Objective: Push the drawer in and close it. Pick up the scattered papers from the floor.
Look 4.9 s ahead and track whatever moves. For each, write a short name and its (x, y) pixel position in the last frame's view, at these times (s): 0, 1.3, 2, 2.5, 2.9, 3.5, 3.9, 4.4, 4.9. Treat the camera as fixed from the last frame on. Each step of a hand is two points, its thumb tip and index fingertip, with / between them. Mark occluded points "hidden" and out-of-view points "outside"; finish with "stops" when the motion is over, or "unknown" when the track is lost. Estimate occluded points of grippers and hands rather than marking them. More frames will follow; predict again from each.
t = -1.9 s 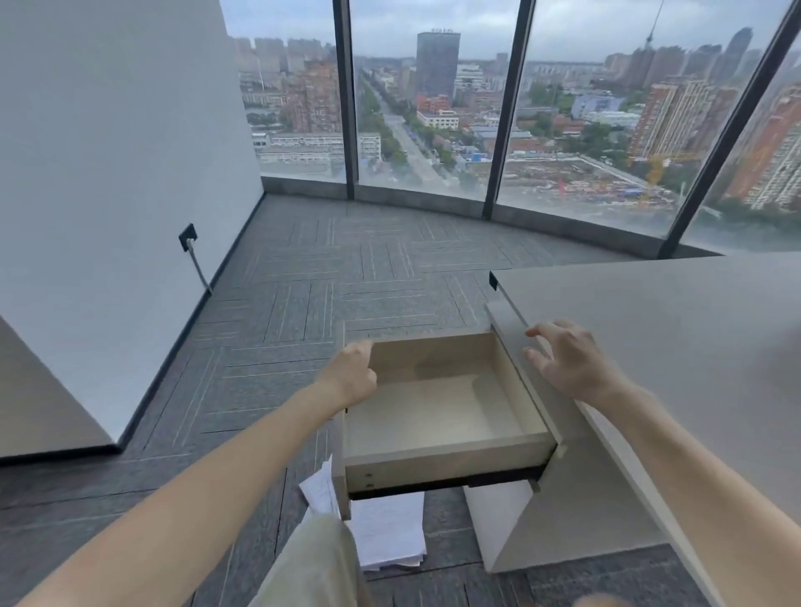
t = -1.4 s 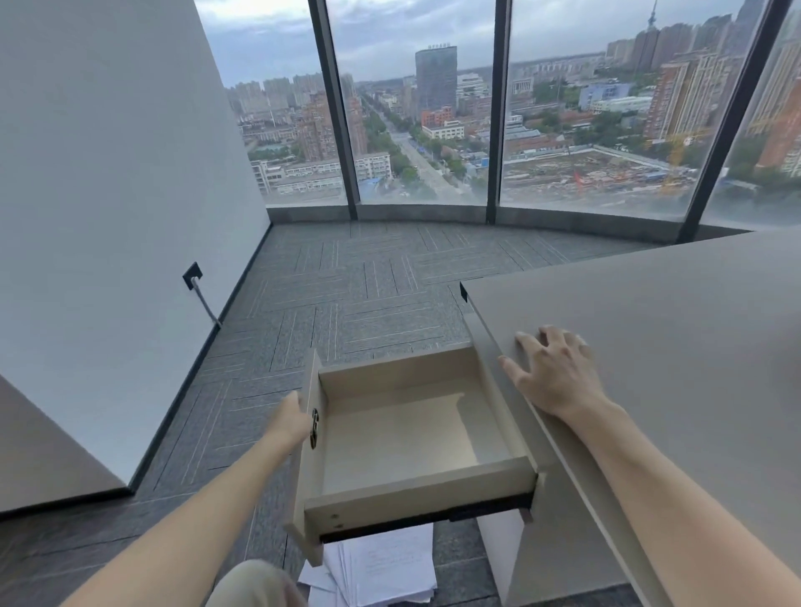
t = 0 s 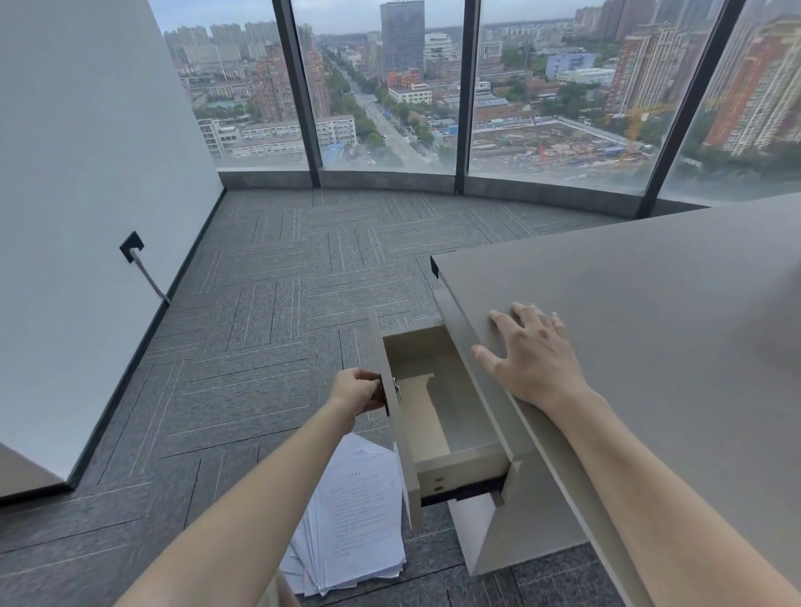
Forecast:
beige wooden drawer: (432, 413) (467, 381) (469, 381) (468, 381) (461, 380) (461, 380) (461, 380) (461, 380) hidden
left hand: (381, 386)/(384, 382) (458, 372)/(460, 374) (454, 370)/(457, 374) (456, 367)/(458, 381) (423, 364)/(416, 374) (267, 415)/(258, 410) (209, 458)/(214, 455) (255, 459)/(250, 461) (281, 505)/(275, 510)
right hand: (475, 346)/(494, 313) (477, 345)/(492, 314) (477, 344)/(494, 313) (476, 344)/(494, 314) (478, 346)/(496, 314) (334, 399)/(355, 370) (289, 444)/(315, 407) (311, 448)/(325, 434) (341, 475)/(352, 470)

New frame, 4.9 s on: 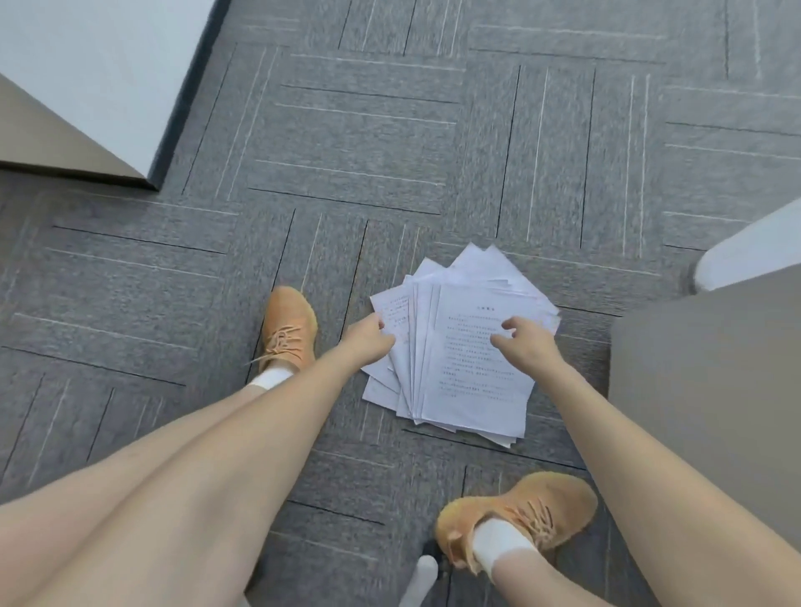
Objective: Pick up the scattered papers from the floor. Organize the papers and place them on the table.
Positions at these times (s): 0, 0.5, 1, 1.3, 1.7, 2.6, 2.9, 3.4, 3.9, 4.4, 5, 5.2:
stack of printed white papers: (461, 348) (466, 345) (462, 343) (458, 348) (455, 348) (453, 347) (454, 350) (481, 304) hidden hidden hidden hidden
left hand: (394, 335)/(385, 335) (389, 336)/(377, 326) (392, 345)/(393, 330) (386, 361)/(386, 360) (394, 337)/(390, 337) (432, 336)/(417, 343) (425, 358)/(416, 346) (436, 304)/(437, 286) unknown
right hand: (492, 335)/(504, 326) (505, 366)/(533, 358) (493, 373)/(518, 357) (512, 378)/(528, 366) (494, 381)/(509, 377) (470, 380)/(502, 364) (486, 373)/(512, 363) (539, 327)/(544, 314) unknown

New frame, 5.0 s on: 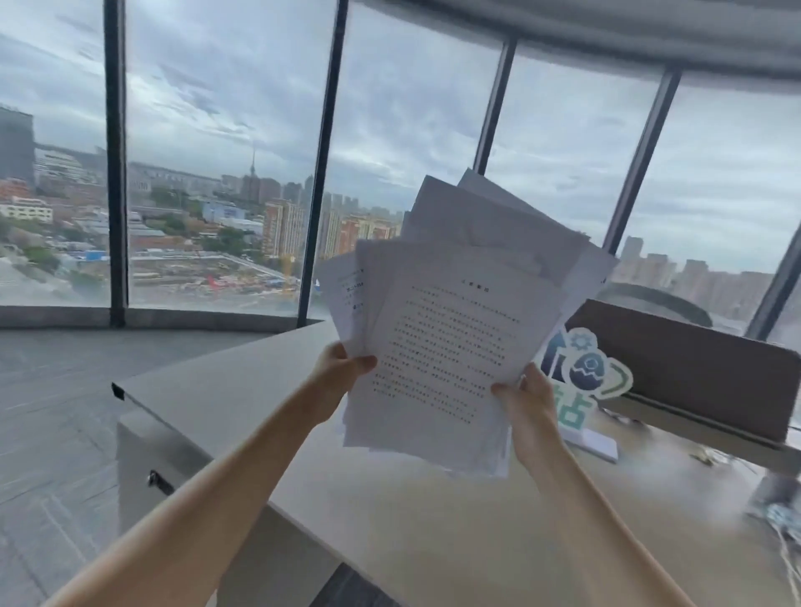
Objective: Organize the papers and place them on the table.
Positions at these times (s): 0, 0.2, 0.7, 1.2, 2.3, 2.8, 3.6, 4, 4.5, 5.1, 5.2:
stack of printed white papers: (451, 335) (464, 352) (474, 341) (471, 354) (469, 382) (468, 379) (463, 381) (411, 401) (359, 404) (346, 371) (347, 369)
left hand: (379, 369)/(381, 355) (403, 384)/(407, 373) (412, 365)/(419, 357) (424, 362)/(426, 359) (434, 391)/(437, 380) (431, 403)/(437, 390) (432, 411)/(430, 416) (362, 403)/(365, 406) (315, 400)/(316, 397) (304, 369)/(305, 363) (305, 367)/(305, 357)
right hand: (496, 396)/(495, 361) (506, 411)/(509, 384) (504, 400)/(507, 372) (505, 382)/(510, 371) (497, 386)/(503, 373) (496, 397)/(504, 386) (493, 423)/(494, 410) (454, 425)/(446, 416) (399, 426)/(392, 425) (378, 384)/(382, 374) (376, 382)/(379, 374)

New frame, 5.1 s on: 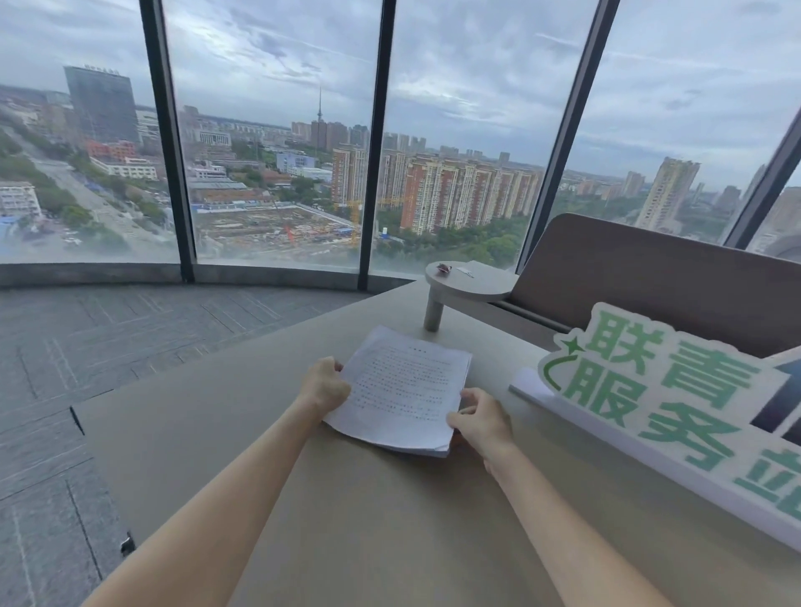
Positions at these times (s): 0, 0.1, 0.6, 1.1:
stack of printed white papers: (400, 390) (402, 384) (399, 368) (397, 368)
left hand: (338, 385)/(342, 372) (340, 379)/(343, 360) (337, 353)/(345, 346) (338, 353)/(339, 347)
right hand: (449, 418)/(455, 398) (446, 411)/(450, 395) (436, 393)/(431, 388) (426, 387)/(427, 390)

